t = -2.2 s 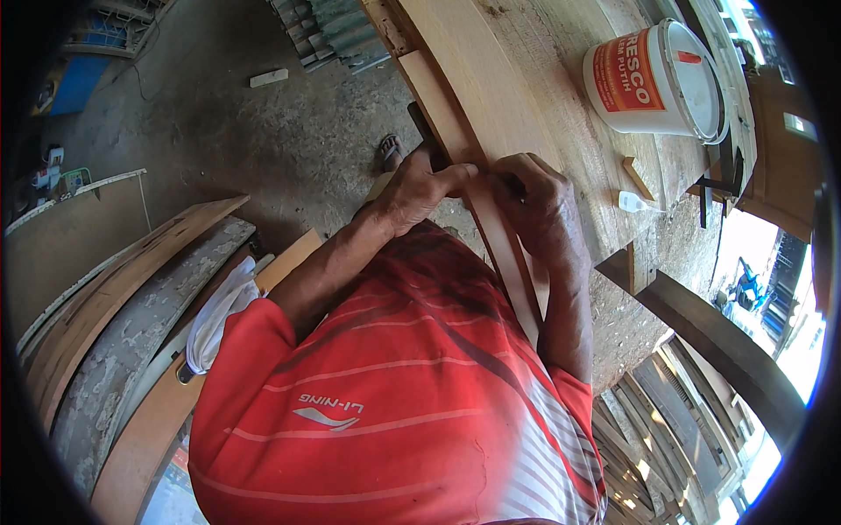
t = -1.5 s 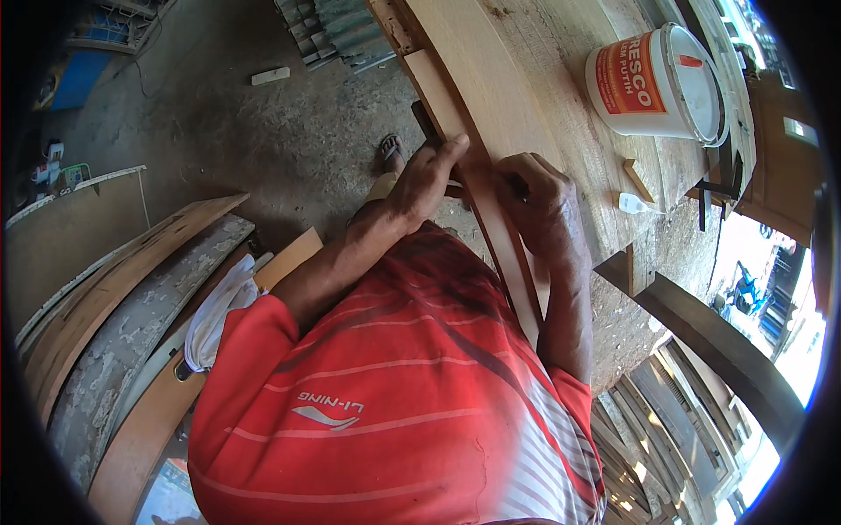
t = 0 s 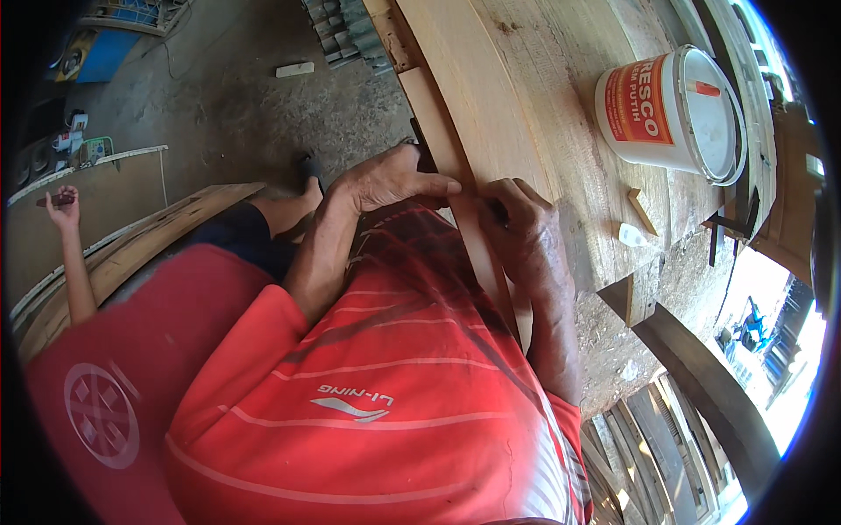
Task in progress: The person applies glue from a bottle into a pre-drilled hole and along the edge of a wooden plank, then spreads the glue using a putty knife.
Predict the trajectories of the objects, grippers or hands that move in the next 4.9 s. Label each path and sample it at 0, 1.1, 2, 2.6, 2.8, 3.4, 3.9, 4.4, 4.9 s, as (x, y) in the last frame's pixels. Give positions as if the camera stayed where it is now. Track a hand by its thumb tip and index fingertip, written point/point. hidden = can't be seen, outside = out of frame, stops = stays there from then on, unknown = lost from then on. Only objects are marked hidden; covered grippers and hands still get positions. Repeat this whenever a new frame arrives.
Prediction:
left hand: (454, 190)/(451, 174) (456, 191)/(454, 173) (453, 183)/(460, 162) (437, 169)/(445, 158) (435, 161)/(445, 148) (443, 174)/(451, 164) (453, 182)/(462, 162) (450, 184)/(456, 165) (442, 171)/(460, 174)
right hand: (486, 207)/(488, 195) (483, 204)/(489, 196) (514, 215)/(517, 208) (601, 302)/(608, 298) (612, 359)/(617, 357) (579, 308)/(586, 304) (740, 145)/(734, 150) (497, 193)/(508, 191) (471, 197)/(472, 191)

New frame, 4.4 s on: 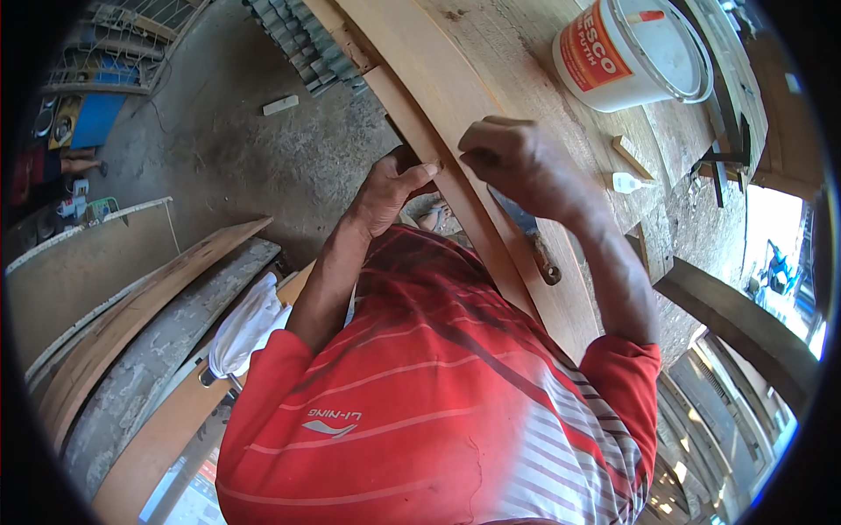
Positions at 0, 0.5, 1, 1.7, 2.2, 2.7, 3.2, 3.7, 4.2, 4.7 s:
putty knife with wooden handle: (530, 232) (530, 232) (530, 232) (530, 232) (530, 232) (530, 232) (530, 232) (484, 217) (426, 201) (434, 200)
left hand: (432, 166)/(438, 151) (423, 156)/(442, 158) (425, 157)/(442, 159) (437, 163)/(448, 153) (461, 165)/(457, 150) (436, 158)/(440, 152) (408, 137)/(428, 137) (403, 112)/(440, 146) (416, 126)/(449, 163) (417, 128)/(451, 171)
right hand: (473, 159)/(483, 156) (452, 171)/(452, 166) (448, 172)/(450, 165) (455, 168)/(454, 161) (651, 89)/(647, 75) (686, 51)/(683, 43) (552, 230)/(567, 193) (468, 266)/(489, 226) (394, 227)/(439, 212) (405, 222)/(444, 207)

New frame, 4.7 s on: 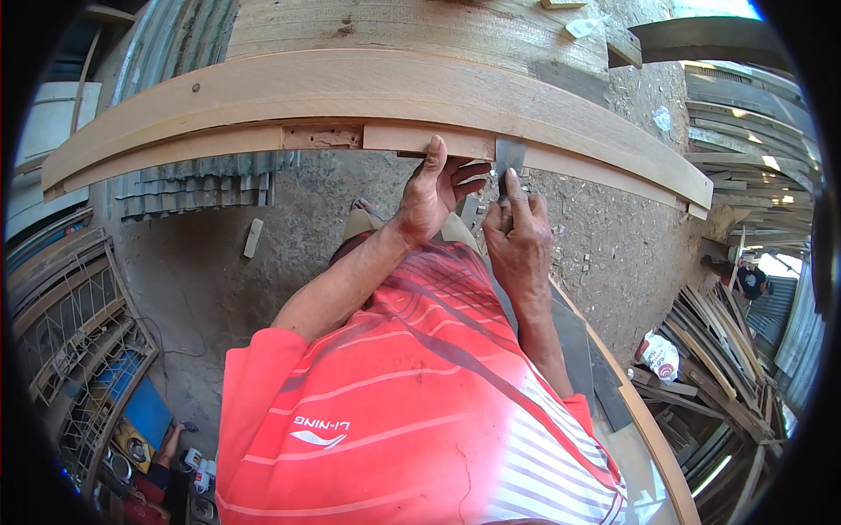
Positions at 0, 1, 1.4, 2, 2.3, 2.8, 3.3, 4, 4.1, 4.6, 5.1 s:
putty knife with wooden handle: (509, 176) (539, 182) (496, 181) (480, 175) (522, 175) (512, 172) (524, 179) (600, 175) (604, 160) (579, 119) (572, 125)
left hand: (428, 140)/(477, 142) (427, 139)/(473, 145) (429, 136)/(477, 142) (428, 139)/(475, 144) (428, 140)/(472, 149) (427, 137)/(473, 150) (424, 141)/(470, 147) (425, 143)/(469, 143) (424, 144)/(466, 141) (409, 152)/(435, 136) (419, 151)/(433, 133)
right hand: (497, 209)/(512, 171) (520, 207)/(544, 175) (482, 213)/(497, 173) (474, 218)/(478, 180) (524, 213)/(522, 183) (522, 213)/(518, 181) (531, 219)/(525, 187) (608, 215)/(607, 187) (608, 198)/(608, 171) (587, 155)/(582, 125) (586, 61)/(592, 43)

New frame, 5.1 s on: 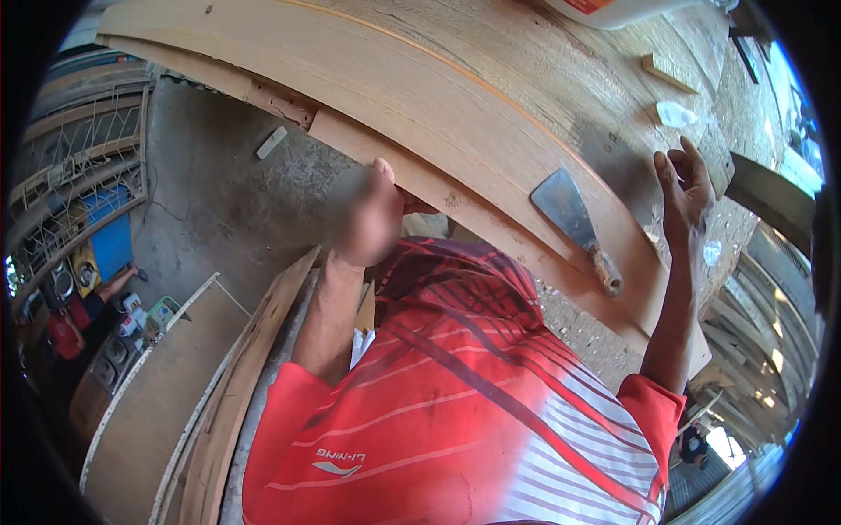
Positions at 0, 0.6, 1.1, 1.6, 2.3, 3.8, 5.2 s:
small white glue bottle: (675, 114) (678, 123) (543, 264) (527, 269) (523, 265) stops
left hand: (378, 160)/(423, 143) (375, 156)/(426, 146) (380, 155)/(431, 137) (388, 147)/(442, 147) (393, 143)/(436, 144) (390, 145)/(447, 153) (392, 141)/(433, 141)
right hand: (658, 156)/(681, 140) (665, 116)/(665, 113) (545, 259)/(552, 233) (535, 249)/(544, 238) (529, 244)/(538, 235) stops

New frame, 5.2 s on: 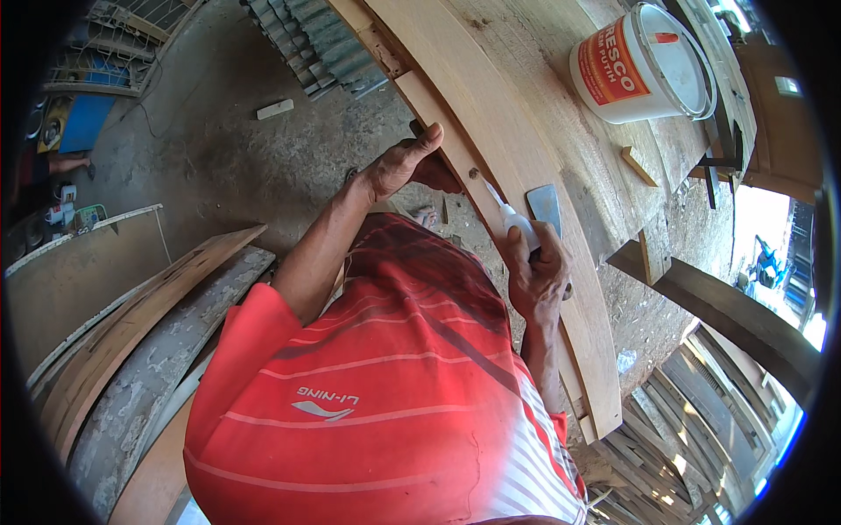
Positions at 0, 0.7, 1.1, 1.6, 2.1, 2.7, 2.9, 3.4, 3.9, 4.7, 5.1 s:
small white glue bottle: (518, 227) (517, 233) (518, 231) (518, 230) (515, 226) (575, 239) (640, 226) (609, 201) stops
left hand: (429, 131)/(449, 152) (428, 130)/(449, 152) (431, 129)/(453, 151) (436, 127)/(461, 153) (431, 126)/(456, 149) (431, 130)/(456, 143) (415, 120)/(447, 143) (381, 166)/(395, 191) (387, 202)/(384, 216) (345, 239)/(330, 242) (469, 340)/(450, 333)
right hand: (513, 231)/(519, 232) (510, 237)/(518, 237) (513, 236)/(519, 235) (512, 235)/(519, 234) (506, 231)/(515, 230) (568, 250)/(562, 233) (615, 230)/(616, 218) (593, 197)/(602, 192) (597, 206)/(606, 202) (641, 413)/(651, 402) (619, 409)/(621, 397)

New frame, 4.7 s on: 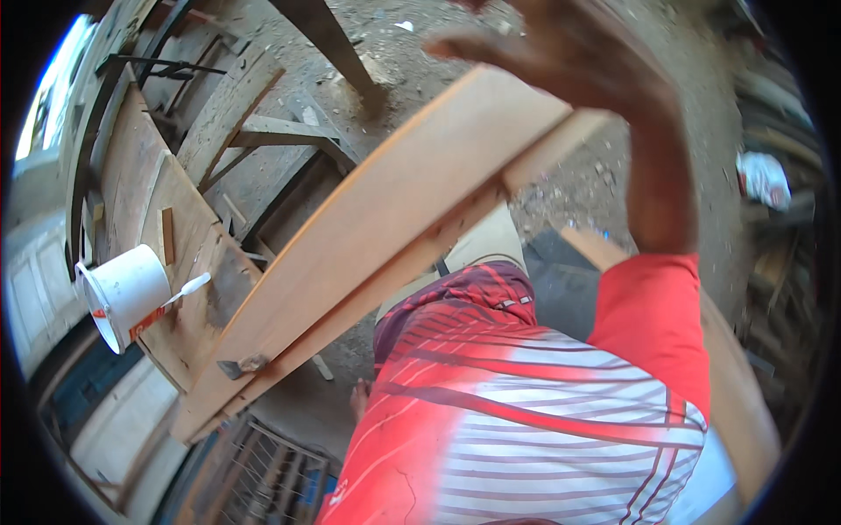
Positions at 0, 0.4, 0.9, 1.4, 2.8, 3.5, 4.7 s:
left hand: (363, 379)/(373, 382) (418, 317)/(420, 324) (530, 220)/(514, 223) (566, 223)/(555, 225) (603, 127)/(555, 129) (610, 132)/(546, 136) (609, 38)/(560, 98)
right hand: (452, 52)/outside (542, 26)/(520, 16) (572, 35)/(556, 24) (562, 25)/(546, 28) (376, 98)/(357, 118) (385, 177)/(363, 181) (116, 296)/(119, 295)

